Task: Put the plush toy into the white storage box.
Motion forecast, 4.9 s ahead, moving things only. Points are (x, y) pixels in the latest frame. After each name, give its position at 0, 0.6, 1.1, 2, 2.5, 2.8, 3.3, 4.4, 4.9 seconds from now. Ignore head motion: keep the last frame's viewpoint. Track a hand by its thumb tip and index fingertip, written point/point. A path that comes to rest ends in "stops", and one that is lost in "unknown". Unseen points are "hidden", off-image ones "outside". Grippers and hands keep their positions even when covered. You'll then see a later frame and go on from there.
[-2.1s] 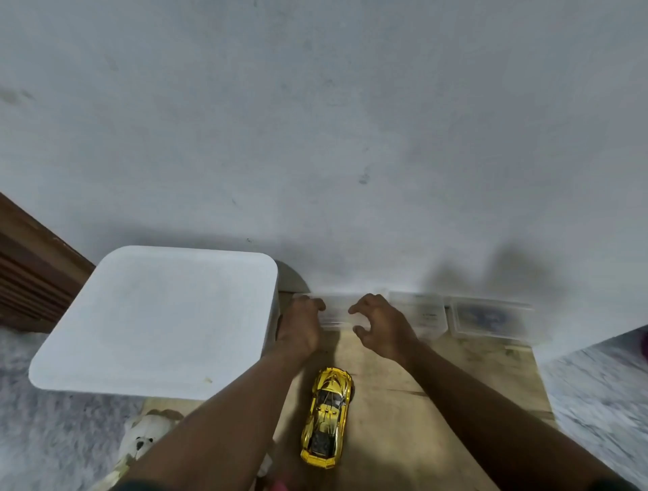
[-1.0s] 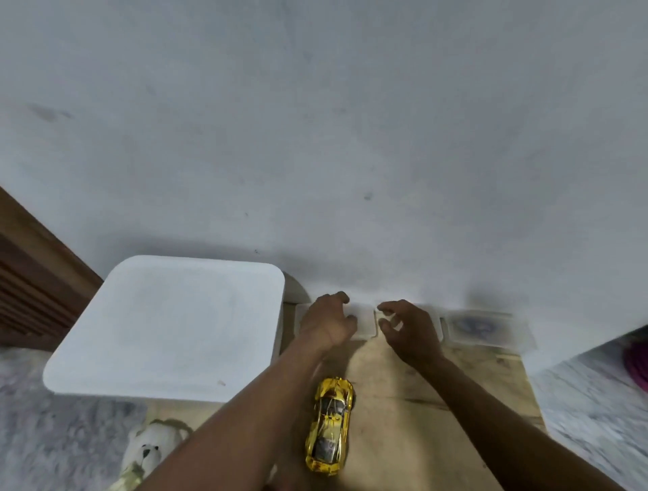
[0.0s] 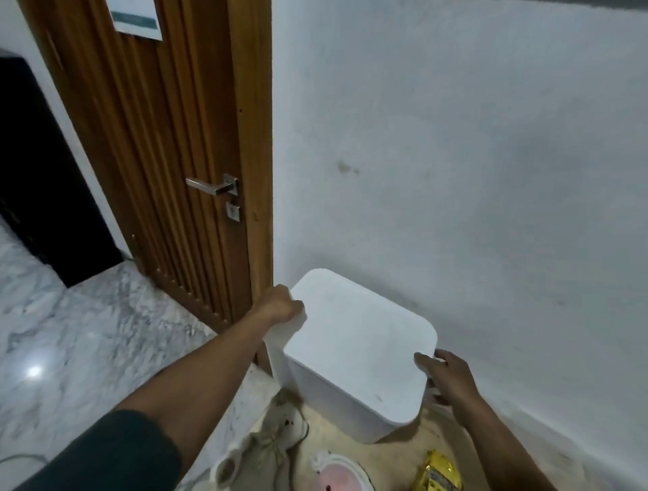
white storage box lid: (359, 342) (370, 323) (527, 479) outside stops
white teddy bear: (265, 450) (265, 450) (265, 450) (265, 450) (265, 450) (265, 450) (264, 463) (298, 287) (339, 343)
pink beaver plush in blue outfit: (340, 478) (340, 478) (340, 478) (340, 478) (340, 478) (340, 478) outside (343, 330) (361, 371)
left hand: (301, 302)/(288, 302) (307, 273)/(304, 281) (460, 394)/(441, 409) outside outside (406, 473)/(406, 461) (279, 464)/(272, 403) (321, 290)/(298, 242) (341, 354)/(332, 305)
right hand: (416, 356)/(427, 352) (435, 342)/(443, 332) outside outside outside outside outside/(337, 453) (325, 323)/(364, 284) (345, 357)/(372, 344)

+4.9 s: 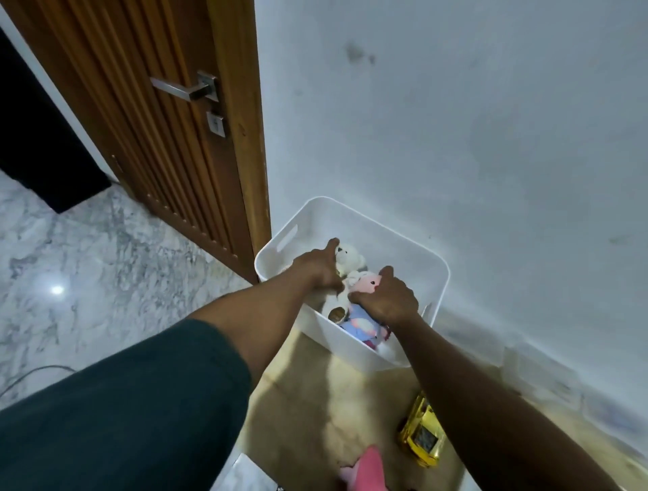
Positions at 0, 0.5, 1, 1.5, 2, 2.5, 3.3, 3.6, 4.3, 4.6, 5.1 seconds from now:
white storage box lid: (470, 484) (470, 484) (470, 484) (470, 484) (470, 484) (470, 484) (470, 484) (470, 484) outside outside outside
white teddy bear: (342, 280) (334, 303) stops
pink beaver plush in blue outfit: (366, 307) (379, 319) stops
bright pink fish plush: (368, 472) (368, 472) (368, 472) outside (369, 406) (360, 250) (340, 287) (349, 290) stops
black plush with red eyes: outside outside outside outside (416, 447) (387, 270) (362, 298) stops
left hand: (344, 289)/(335, 237) (366, 278)/(355, 258) (403, 443)/(409, 446) outside/(389, 456) (381, 421)/(387, 365) (371, 257)/(368, 218) (357, 264)/(348, 250) (430, 254)/(424, 243) (520, 467)/(494, 448) (517, 459)/(481, 431) (511, 429)/(498, 421)
right hand: (349, 293)/(378, 279) (367, 284)/(383, 271) (436, 457)/(436, 457) outside (400, 454)/(439, 425) (373, 262)/(399, 241) (368, 279)/(384, 272) (433, 269)/(432, 262) outside outside outside

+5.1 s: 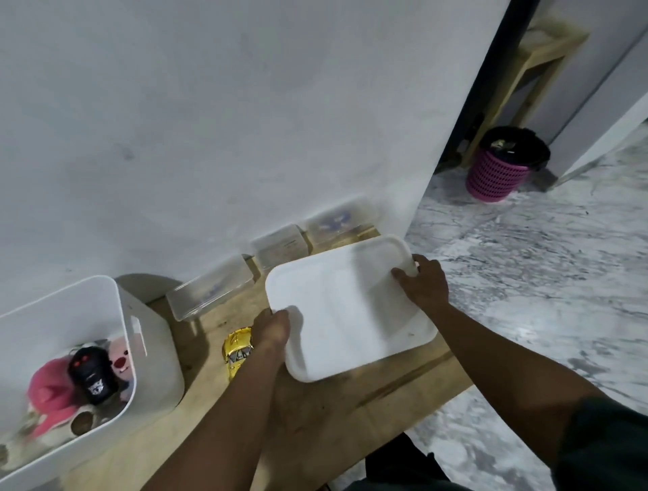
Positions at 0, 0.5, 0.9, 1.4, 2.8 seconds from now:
white storage box lid: (350, 306) (242, 255) (23, 361) (0, 398) (14, 398)
left hand: (283, 311)/(281, 312) (124, 268)/(136, 276) outside outside outside
right hand: (394, 269)/(412, 258) (309, 205)/(335, 198) (111, 284)/(142, 265) (78, 324)/(103, 313) (89, 327)/(106, 282)

